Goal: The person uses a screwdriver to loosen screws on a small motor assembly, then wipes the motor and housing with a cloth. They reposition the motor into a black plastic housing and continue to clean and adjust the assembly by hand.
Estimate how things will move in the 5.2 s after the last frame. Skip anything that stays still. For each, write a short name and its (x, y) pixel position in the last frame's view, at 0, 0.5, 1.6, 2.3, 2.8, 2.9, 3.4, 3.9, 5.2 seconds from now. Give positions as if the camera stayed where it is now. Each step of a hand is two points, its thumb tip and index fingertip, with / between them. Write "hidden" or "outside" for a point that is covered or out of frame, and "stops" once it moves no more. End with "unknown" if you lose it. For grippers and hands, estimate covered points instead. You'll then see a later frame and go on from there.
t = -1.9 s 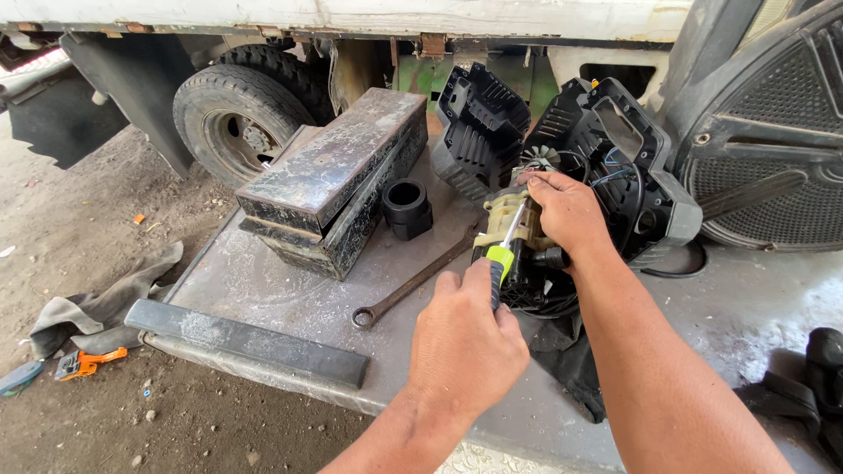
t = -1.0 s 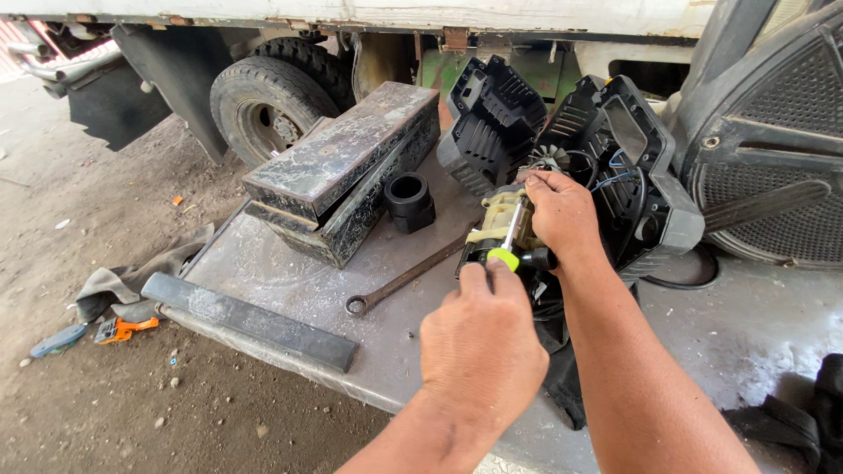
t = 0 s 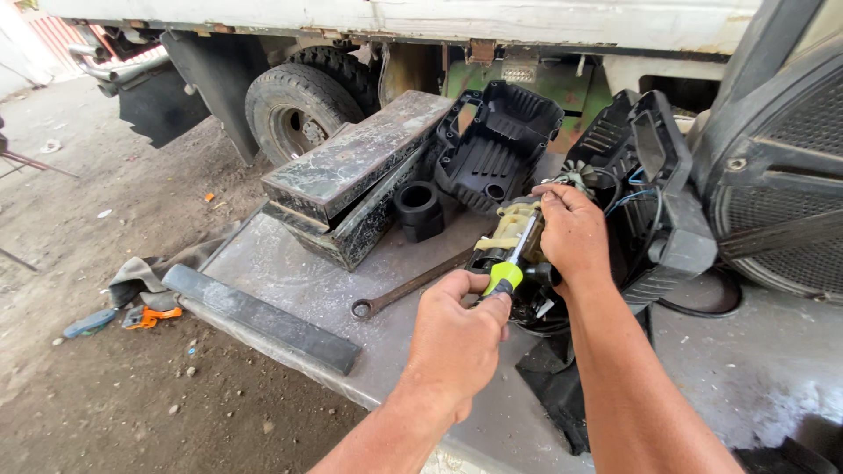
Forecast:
green-handled screwdriver: (508, 269) (438, 235) (462, 225) (488, 227) (498, 212) (502, 233) (498, 219) (474, 207) (481, 278)
motor and pump assembly: (529, 237) (524, 230) (523, 248) (543, 263) (543, 258) (544, 260) (544, 260) (537, 258) (575, 301)
black housing half with handle and yellow trim: (643, 191) (639, 186) (630, 184) (630, 184) (630, 184) (630, 184) (630, 184) (630, 184) (599, 187)
black ribbed housing half: (498, 145) (482, 151) stops
left hand: (507, 292)/(507, 286) (435, 265)/(430, 247) (434, 253)/(440, 221) (455, 254)/(469, 219) (464, 241)/(476, 207) (467, 258)/(484, 229) (469, 249)/(478, 217) (462, 244)/(463, 214) (449, 325)/(451, 269)
right hand: (544, 191)/(531, 189) (550, 197)/(533, 192) (531, 281)/(557, 234) (552, 296)/(571, 240) (555, 296)/(569, 241) (553, 293)/(567, 240) (555, 295)/(568, 242) (510, 320)/(584, 252) (606, 373)/(630, 299)

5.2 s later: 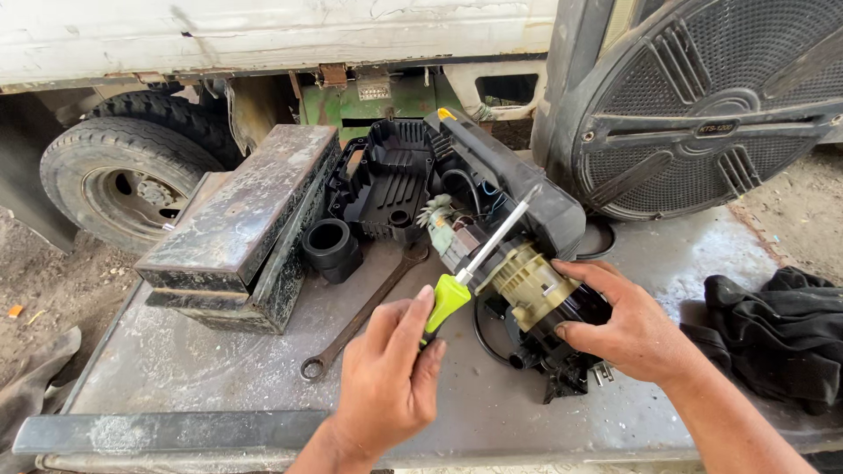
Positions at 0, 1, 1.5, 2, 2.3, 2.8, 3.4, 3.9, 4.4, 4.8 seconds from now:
green-handled screwdriver: (453, 290) (444, 275) (466, 285) (472, 284) (470, 289) (441, 276) (441, 291) (436, 299) (448, 292) (442, 288)
black housing half with handle and yellow trim: (514, 182) (491, 189) (491, 189) (491, 189) (491, 189) (497, 189) (480, 196) (479, 199) (485, 191) (496, 194)
left hand: (437, 343)/(426, 290) (425, 326)/(417, 277) (446, 341)/(452, 287) (459, 330)/(463, 278) (456, 331)/(456, 281) (432, 323)/(416, 270) (427, 336)/(422, 286) (430, 345)/(416, 295) (439, 335)/(425, 287) (440, 329)/(413, 278)
right hand: (568, 332)/(561, 265) (557, 324)/(549, 260) (565, 337)/(551, 270) (571, 336)/(560, 271) (570, 339)/(561, 268) (568, 320)/(560, 271) (573, 315)/(557, 279) (584, 304)/(564, 278) (592, 296)/(561, 275) (593, 298)/(563, 276)

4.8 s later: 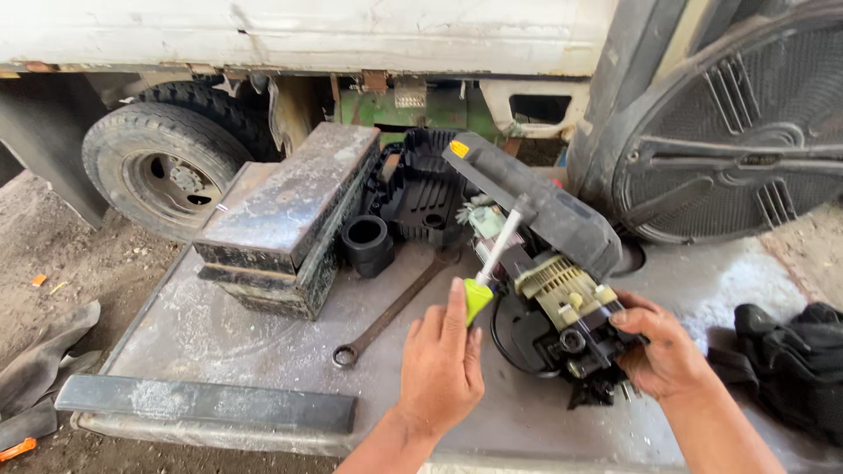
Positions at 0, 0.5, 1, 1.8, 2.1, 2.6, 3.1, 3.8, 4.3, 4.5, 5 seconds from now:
green-handled screwdriver: (476, 292) (412, 280) (486, 356) stops
motor and pump assembly: (555, 286) (546, 295) (534, 296) (494, 296) (476, 287) (482, 275) (446, 261) (450, 248) (426, 260) (416, 256) (419, 254)
black housing half with handle and yellow trim: (543, 204) (542, 213) (534, 215) (490, 221) (531, 206) (637, 257) (612, 272) (562, 244) (533, 263) stops
black power cord: (501, 349) (501, 349) (501, 349) (501, 349) (501, 349) (501, 349) (501, 349) (501, 349) (564, 332) (565, 325) (544, 359)
left hand: (475, 331)/(454, 279) (412, 313)/(397, 271) (571, 338)/(514, 279) (530, 304)/(485, 279) (513, 307)/(471, 266) (439, 309)/(470, 277) (391, 295)/(432, 275) (391, 264)/(433, 251) (383, 264)/(425, 244) (383, 272)/(423, 254) (383, 276)/(418, 259)
right hand: (622, 315)/(590, 291) (600, 327)/(584, 296) (541, 321)/(554, 292) (533, 282)/(519, 208) (547, 244)/(593, 200) (606, 274)/(591, 279) (578, 313)/(532, 342) (611, 249)/(615, 243) (578, 257)/(573, 252) (575, 252)/(572, 245) (502, 259)/(503, 251)

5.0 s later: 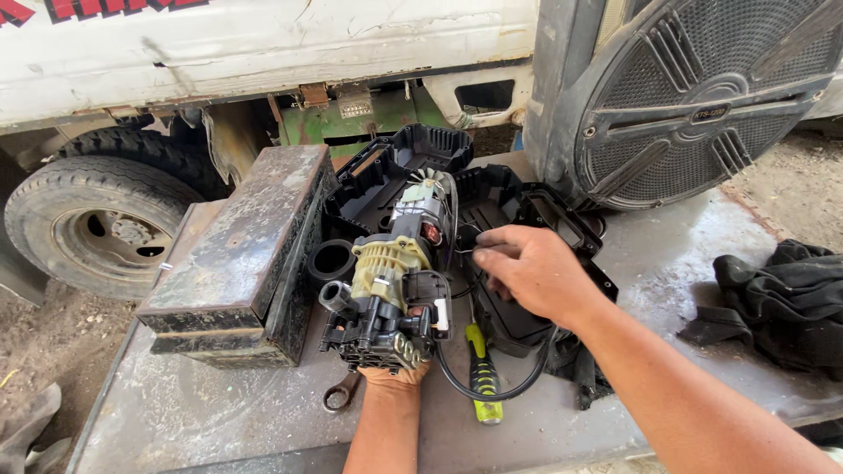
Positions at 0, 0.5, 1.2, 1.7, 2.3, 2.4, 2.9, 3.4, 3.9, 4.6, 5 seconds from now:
motor and pump assembly: (393, 267) (386, 266) (415, 293) (427, 291) (398, 279) (394, 280) (407, 279) (406, 274) (449, 299) (515, 336) (554, 354)
black housing half with handle and yellow trim: (527, 257) (527, 257) (527, 257) (527, 257) (527, 257) (527, 257) (541, 280) (524, 281) (562, 289) (580, 296) (609, 299)
black power cord: (543, 355) (522, 249) (599, 122) (575, 111) (673, 207) stops
left hand: (359, 298)/(393, 273) (358, 307)/(383, 283) (361, 302)/(400, 272) (387, 301)/(431, 274) (382, 281)/(428, 262) (386, 274)/(433, 257) (380, 269)/(427, 249) (372, 279)/(421, 259) (406, 300)/(432, 262) (478, 320)/(436, 246) (521, 313)/(510, 240)
right hand: (480, 258)/(480, 249) (506, 214)/(495, 206) (582, 131)/(575, 116) (559, 118)/(553, 105) (536, 217)/(532, 205) (519, 241)/(515, 228) (542, 250)/(536, 234) (536, 253)/(531, 244) (544, 246)/(543, 238) stops

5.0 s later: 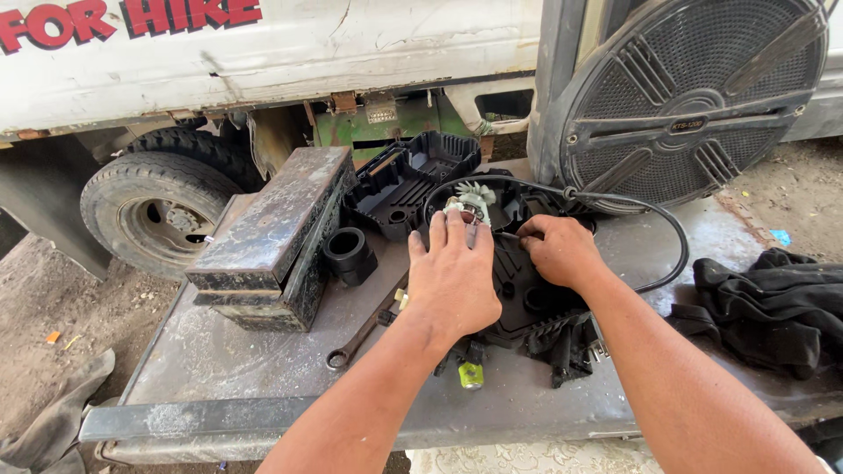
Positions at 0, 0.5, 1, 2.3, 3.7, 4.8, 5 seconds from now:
motor and pump assembly: (441, 270) (484, 280) stops
black housing half with handle and yellow trim: (533, 263) (531, 265) (535, 270) (548, 277) (540, 283) stops
left hand: (482, 285)/(476, 223) (497, 233)/(507, 225) (498, 235)/(508, 226) (529, 254)/(530, 249) (536, 255)/(530, 250) stops
right hand: (523, 240)/(520, 234) (529, 244)/(528, 218) (529, 242)/(524, 228) (561, 227)/(554, 201) (559, 241)/(552, 234) stops

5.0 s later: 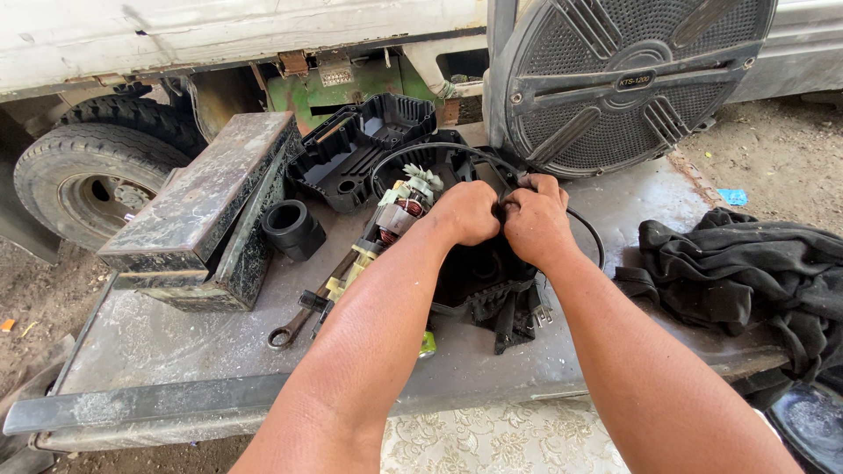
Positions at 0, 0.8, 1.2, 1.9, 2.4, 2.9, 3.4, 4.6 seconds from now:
motor and pump assembly: (365, 255) (365, 255) (365, 255) (351, 280) (355, 260) (381, 249) (449, 240) (412, 215)
black power cord: (584, 221) (584, 221) (584, 221) (584, 221) (584, 221) (584, 221) (584, 221) (628, 197)
left hand: (489, 222)/(486, 217) (490, 221)/(485, 215) (448, 161)/(444, 123) (408, 297)/(361, 227) (393, 242)/(398, 236) (417, 222)/(411, 211) (477, 203)/(459, 187) (425, 195)/(412, 187)
right hand: (511, 208)/(505, 203) (510, 210)/(505, 205) (514, 209)/(506, 203) (515, 212)/(518, 193) (511, 245)/(516, 216) (508, 270)/(517, 203) (517, 266)/(519, 207) (610, 182)/(610, 185)

